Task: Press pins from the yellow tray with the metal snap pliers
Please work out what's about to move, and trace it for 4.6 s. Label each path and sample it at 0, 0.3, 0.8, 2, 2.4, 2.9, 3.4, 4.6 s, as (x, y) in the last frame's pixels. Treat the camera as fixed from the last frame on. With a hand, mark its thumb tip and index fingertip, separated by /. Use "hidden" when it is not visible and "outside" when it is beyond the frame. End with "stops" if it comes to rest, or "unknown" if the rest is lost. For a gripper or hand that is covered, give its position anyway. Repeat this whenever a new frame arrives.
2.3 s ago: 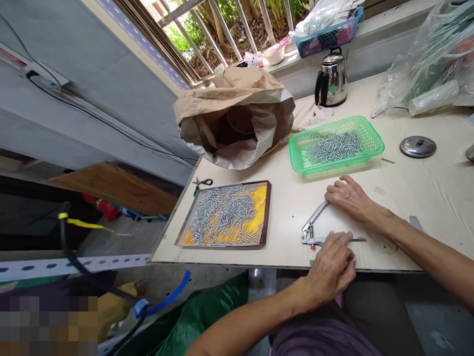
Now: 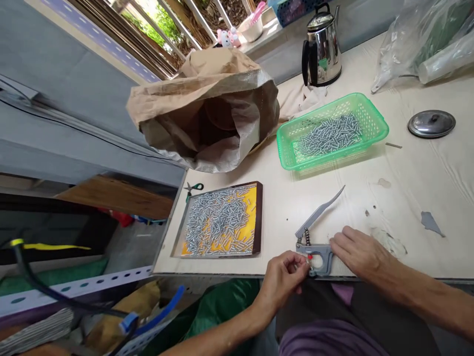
metal snap pliers: (318, 248) (319, 250) (320, 246) (344, 236) (344, 224) (320, 232) (312, 239) (323, 241)
left hand: (312, 260)/(307, 267) (314, 262)/(306, 270) (316, 260)/(307, 272) (348, 250)/(346, 219) (348, 231)/(346, 218) (365, 259)/(368, 240) (254, 231)/(262, 230) (306, 247)/(307, 252)
right hand: (342, 245)/(337, 254) (338, 247)/(332, 249) (336, 250)/(329, 237) (356, 246)/(345, 226) (354, 228)/(349, 219) (339, 200)/(334, 201) (285, 230)/(287, 235) (355, 245)/(343, 253)

